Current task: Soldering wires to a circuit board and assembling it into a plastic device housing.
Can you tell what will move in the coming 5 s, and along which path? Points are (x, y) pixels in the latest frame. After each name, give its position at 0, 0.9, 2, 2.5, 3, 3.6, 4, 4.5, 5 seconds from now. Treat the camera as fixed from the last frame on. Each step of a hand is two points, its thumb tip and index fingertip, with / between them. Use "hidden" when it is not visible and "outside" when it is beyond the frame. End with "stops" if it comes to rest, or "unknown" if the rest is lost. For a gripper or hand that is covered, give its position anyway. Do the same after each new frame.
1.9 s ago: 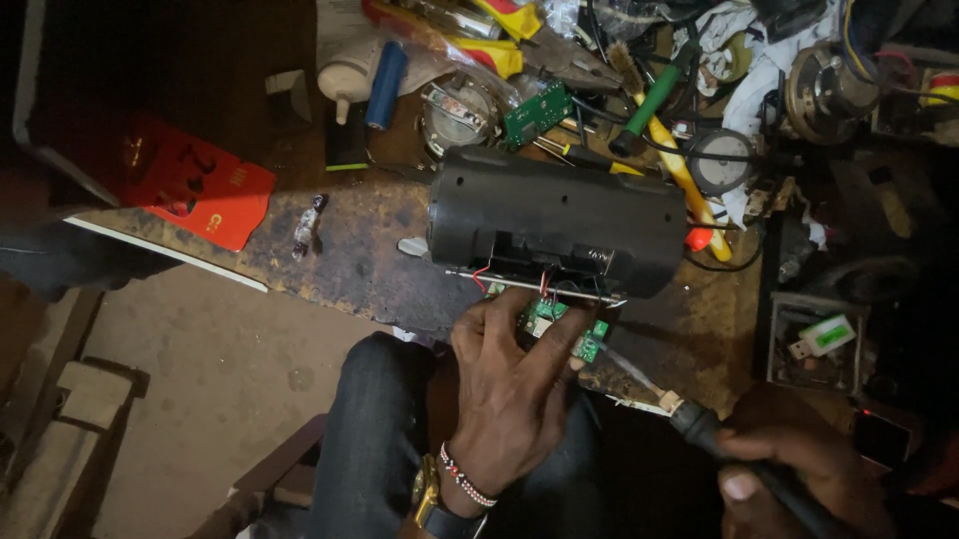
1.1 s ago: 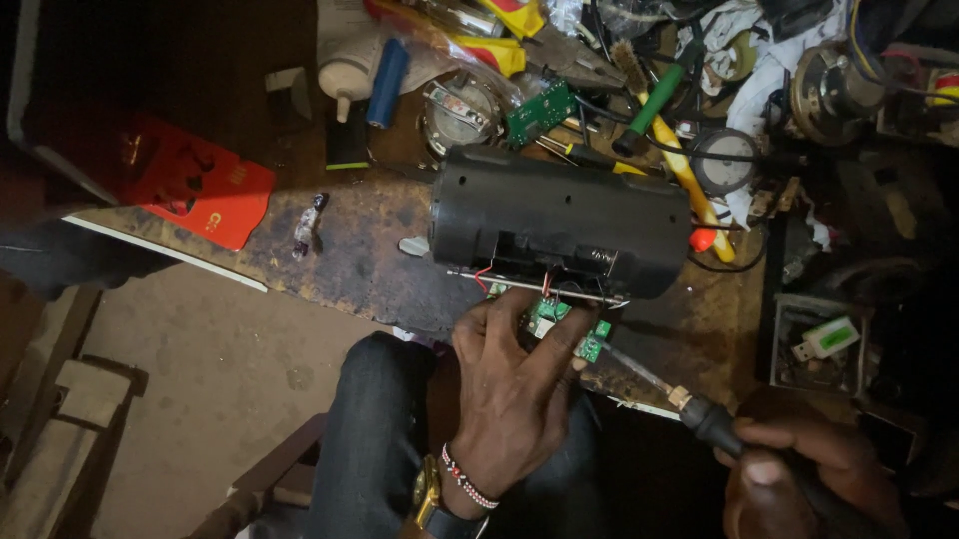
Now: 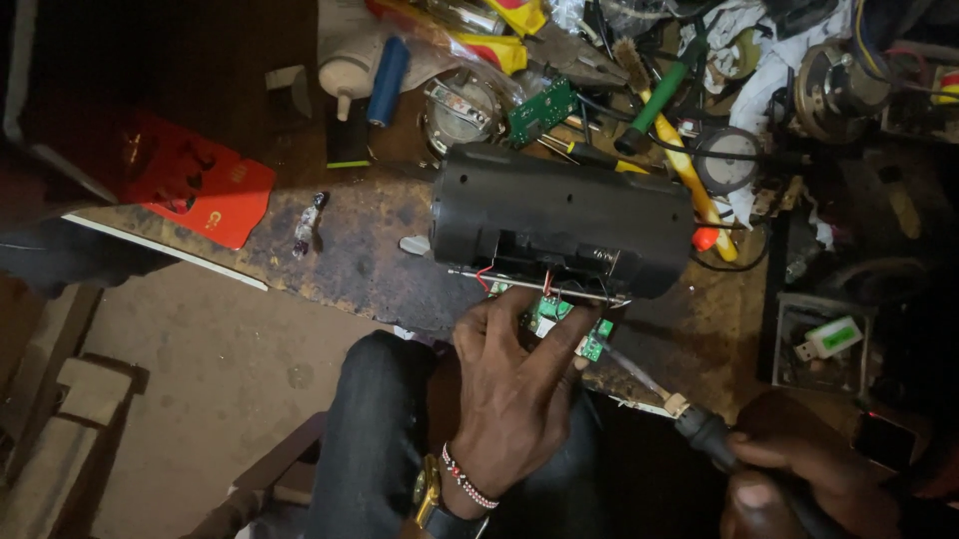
right hand: (751, 480)/(743, 439) (745, 473)/(731, 452) (743, 469)/(728, 441) (775, 489)/(764, 441) (758, 471)/(742, 440) (753, 454)/(741, 429) (754, 456)/(739, 444) (760, 463)/(744, 433) (764, 467)/(754, 426)

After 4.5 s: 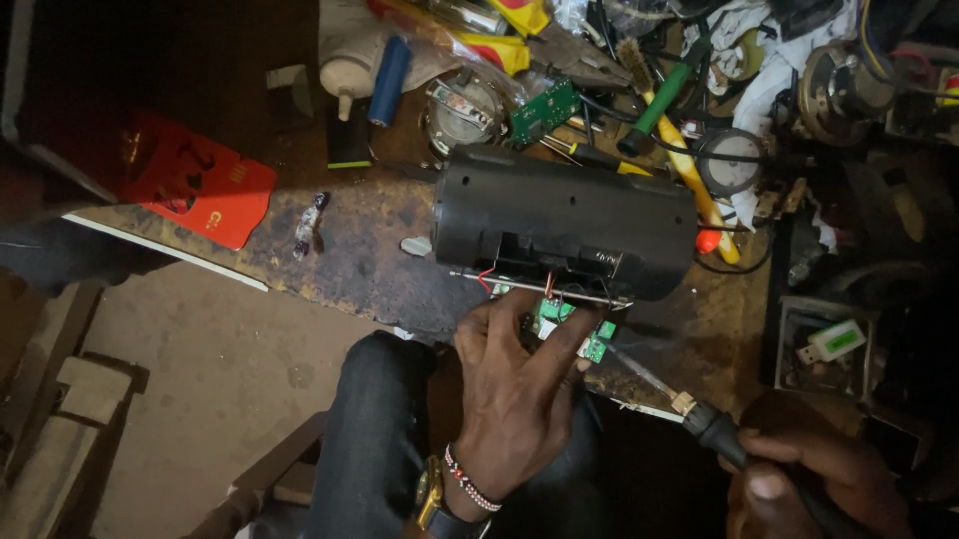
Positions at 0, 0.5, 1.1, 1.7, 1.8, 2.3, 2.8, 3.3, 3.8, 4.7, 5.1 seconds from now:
right hand: (761, 467)/(744, 436) (765, 471)/(755, 430) (759, 477)/(749, 433) (771, 485)/(762, 442) (775, 480)/(762, 441) (759, 477)/(740, 451) (769, 453)/(757, 430) (776, 461)/(767, 435) (771, 455)/(762, 432) (763, 478)/(758, 439) (781, 482)/(761, 442)

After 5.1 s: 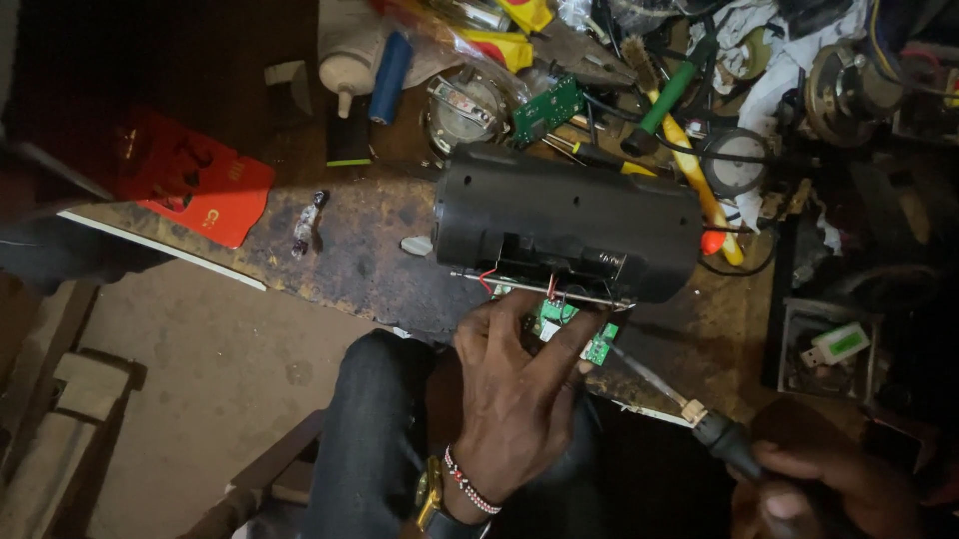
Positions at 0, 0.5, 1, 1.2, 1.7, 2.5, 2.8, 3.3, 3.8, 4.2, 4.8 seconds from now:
black-handled soldering iron: (718, 433) (710, 430) (716, 424) (716, 425) (718, 433) (717, 430) (735, 435) (734, 434) (737, 432) (740, 426) (763, 406)
left hand: (567, 357)/(600, 307) (569, 357)/(602, 308) (564, 364)/(598, 310) (572, 358)/(598, 311) (574, 354)/(597, 311) (575, 356)/(602, 309) (578, 358)/(598, 310) (570, 358)/(598, 307) (576, 362)/(597, 310) (561, 364)/(557, 339) (578, 334)/(586, 292)
right hand: (785, 487)/(764, 446) (767, 488)/(756, 443) (779, 464)/(769, 432) (781, 474)/(769, 432) (784, 484)/(766, 449) (776, 476)/(759, 445) (798, 446)/(772, 443) (805, 489)/(785, 453) (814, 459)/(774, 457) (814, 487)/(787, 442) (846, 465)/(815, 408)

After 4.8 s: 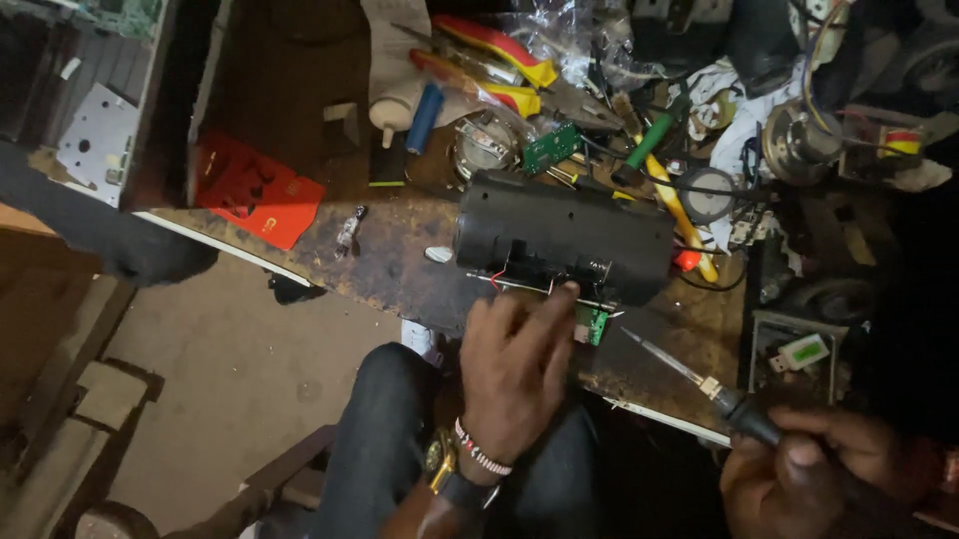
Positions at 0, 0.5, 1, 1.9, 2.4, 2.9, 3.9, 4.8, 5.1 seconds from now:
black-handled soldering iron: (736, 409) (746, 409) (749, 408) (742, 407) (703, 410) (687, 407) (670, 406) (685, 414) (674, 410)
left hand: (568, 322)/(574, 286) (549, 314)/(554, 296) (533, 318)/(537, 301) (547, 330)/(563, 327) (558, 337)/(570, 325) stops
right hand: (805, 456)/(783, 413) (807, 423)/(794, 425) (827, 435)/(802, 419) (812, 425)/(795, 413) (753, 425)/(741, 409) (731, 418)/(726, 404) (697, 424)/(693, 407) (727, 441)/(713, 426) (711, 435)/(710, 416)

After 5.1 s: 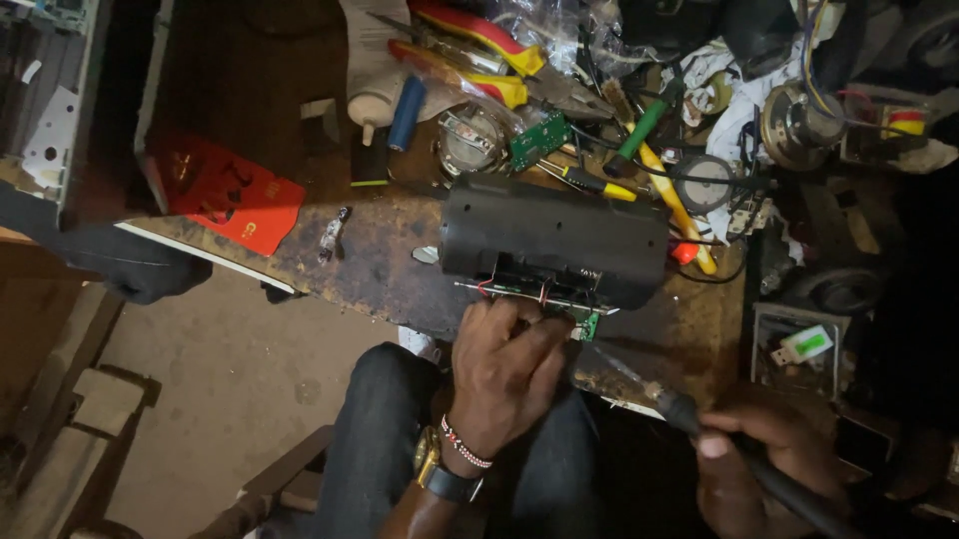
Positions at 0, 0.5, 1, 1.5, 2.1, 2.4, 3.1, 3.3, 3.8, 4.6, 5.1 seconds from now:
black-handled soldering iron: (677, 409) (670, 405) (669, 404) (682, 407) (674, 402) (683, 409) (702, 413) (724, 416) outside hidden hidden
left hand: (561, 333)/(570, 324) (562, 332)/(569, 324) (562, 334)/(568, 322) (561, 331)/(566, 320) (561, 330)/(567, 319) (560, 332)/(566, 321) (570, 337)/(576, 329) (586, 342)/(584, 315) (578, 345)/(590, 326) (560, 363)/(566, 317) (560, 361)/(563, 316)
right hand: (717, 435)/(715, 414) (701, 429)/(695, 414) (703, 428)/(701, 407) (718, 431)/(714, 420) (704, 420)/(698, 408) (723, 433)/(704, 416) (747, 435)/(741, 413) (780, 442)/(763, 421) outside outside outside

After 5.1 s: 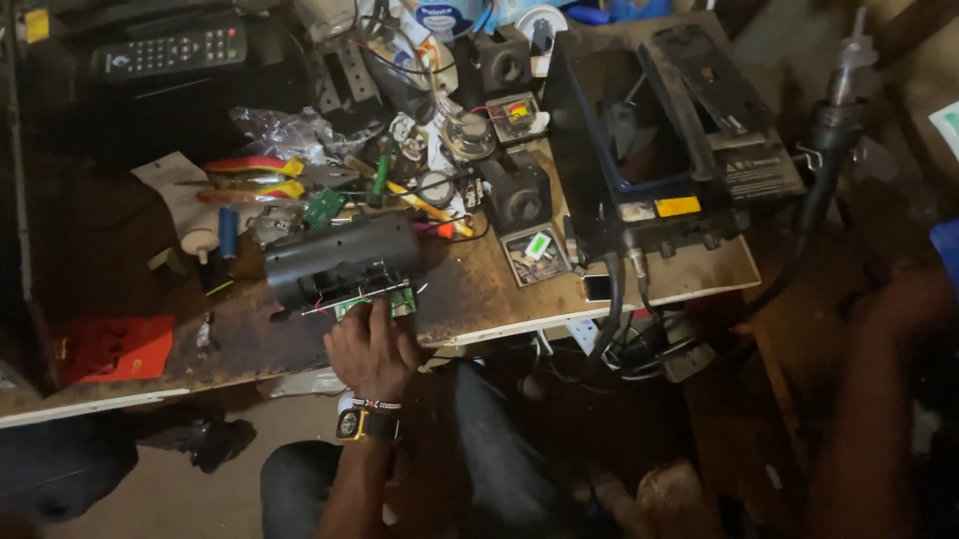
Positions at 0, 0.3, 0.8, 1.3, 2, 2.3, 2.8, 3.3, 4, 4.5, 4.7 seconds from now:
right hand: (931, 265)/(929, 253) (938, 239)/(946, 241) (822, 218)/(835, 202) (592, 150)/(659, 101) (584, 126)/(636, 75) (584, 125)/(626, 65) (581, 125)/(648, 64) (610, 171)/(677, 118) (505, 309)/(505, 303) (425, 302)/(415, 291) (419, 303)/(407, 291)

